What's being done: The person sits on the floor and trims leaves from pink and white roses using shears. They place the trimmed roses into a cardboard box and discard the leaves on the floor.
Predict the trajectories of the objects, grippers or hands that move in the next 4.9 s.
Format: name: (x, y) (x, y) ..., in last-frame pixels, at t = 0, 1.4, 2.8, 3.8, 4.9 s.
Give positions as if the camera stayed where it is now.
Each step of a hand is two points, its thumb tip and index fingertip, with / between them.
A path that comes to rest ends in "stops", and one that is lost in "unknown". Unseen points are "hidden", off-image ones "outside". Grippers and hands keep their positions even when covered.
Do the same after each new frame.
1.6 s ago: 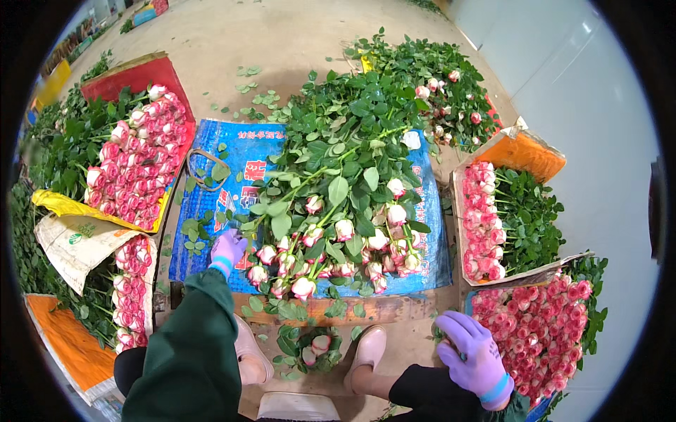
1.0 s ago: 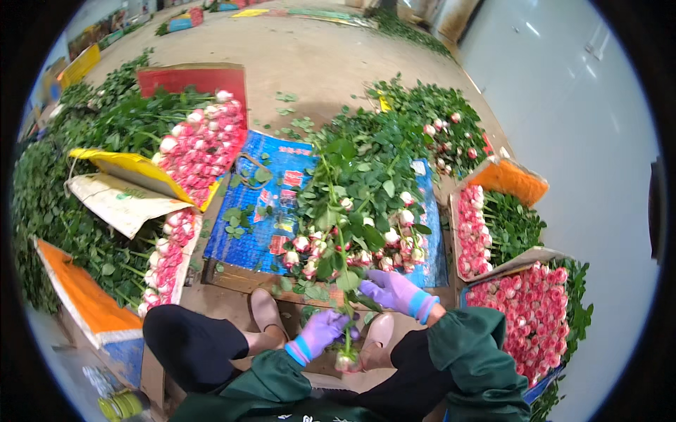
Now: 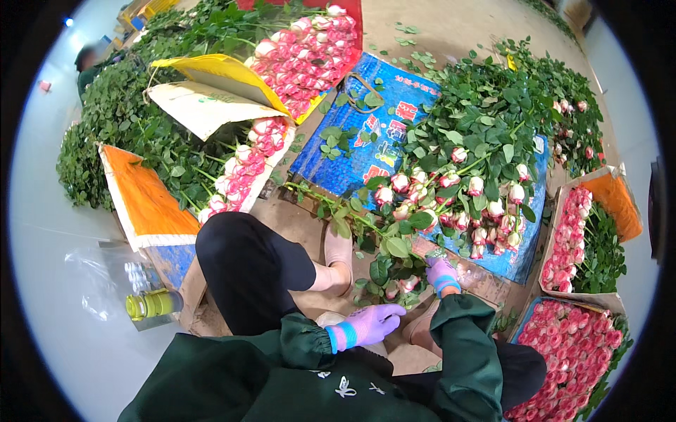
pink and white rose with leafy stem: (361, 224) (393, 203) hidden hidden hidden
pink and white rose with leafy stem: hidden hidden (508, 144) (486, 143) (418, 141)
pink and white rose with leafy stem: hidden hidden hidden (531, 169) (435, 169)
left hand: (398, 319)/(403, 312) (400, 297)/(405, 287) (412, 125)/(412, 120) (453, 181)/(464, 191) (424, 219)/(423, 223)
right hand: (426, 271)/(428, 261) (439, 253)/(441, 242) (518, 224)/(521, 201) (520, 218)/(522, 202) (456, 151)/(471, 151)

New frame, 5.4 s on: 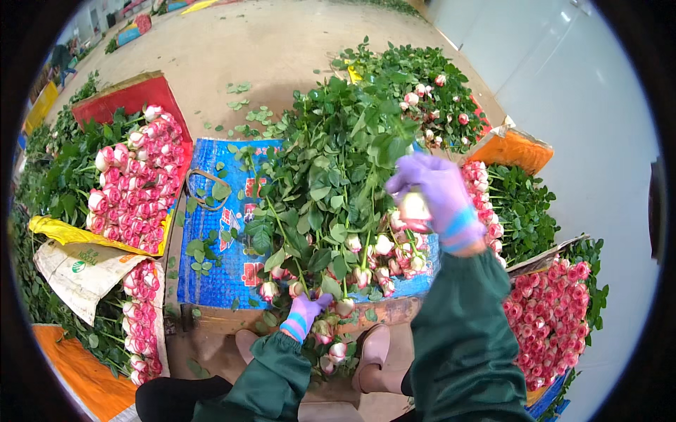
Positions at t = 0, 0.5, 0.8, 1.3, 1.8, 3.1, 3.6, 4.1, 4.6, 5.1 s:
pink and white rose with leafy stem: (279, 230) (245, 253) (268, 256) (284, 266) (290, 262) (225, 278) (282, 289) (268, 268) stops
pink and white rose with leafy stem: (322, 237) (288, 256) (305, 267) (333, 268) (346, 268) (333, 226) (349, 223) (439, 302) (436, 333) (450, 347)
pink and white rose with leafy stem: (396, 153) (491, 107) (573, 165) (551, 218) (533, 225) hidden hidden hidden hidden hidden
left hand: (331, 297)/(325, 298) (292, 310)/(302, 301) (305, 317)/(307, 317) (310, 320)/(313, 323) (322, 306)/(326, 302) (286, 352)/(289, 339) (324, 351)/(321, 341) (400, 350)/(403, 328) (426, 349)/(424, 356) (435, 355)/(438, 351)
right hand: (407, 163)/(401, 169) (487, 162)/(470, 162) (550, 199)/(540, 193) (521, 234)/(522, 234) (497, 217)/(509, 207) (380, 305)/(382, 305) (403, 306)/(409, 306) (439, 259)/(421, 247) (402, 265)/(383, 270) (415, 264)/(397, 269)

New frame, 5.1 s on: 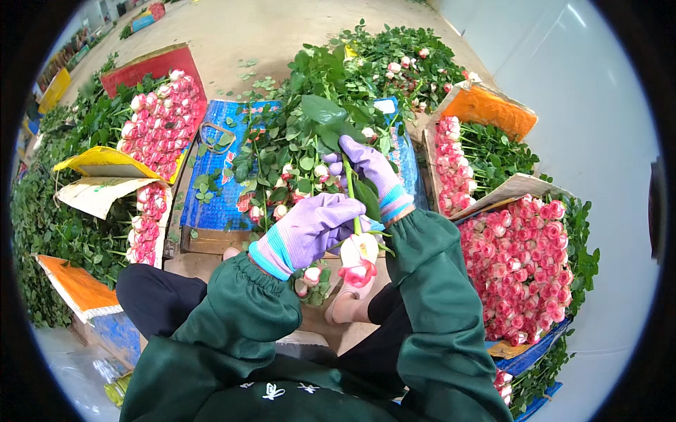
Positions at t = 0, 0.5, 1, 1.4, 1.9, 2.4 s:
pink and white rose with leafy stem: (259, 167) (259, 167) (259, 167) (259, 167) (259, 167) (246, 170)
pink and white rose with leafy stem: (344, 164) (169, 170) (50, 247) (97, 272) (96, 252) (96, 252)
left hand: (355, 206)/(364, 212) (277, 244)/(279, 235) (88, 252)/(87, 247) (130, 285)/(129, 285) (205, 237)/(208, 226) (275, 233)/(267, 232)
right hand: (343, 138)/(333, 148) (283, 174)/(275, 162) (373, 142)/(360, 131) (387, 150)/(378, 141) (370, 151)/(362, 144) (360, 183)/(354, 181)

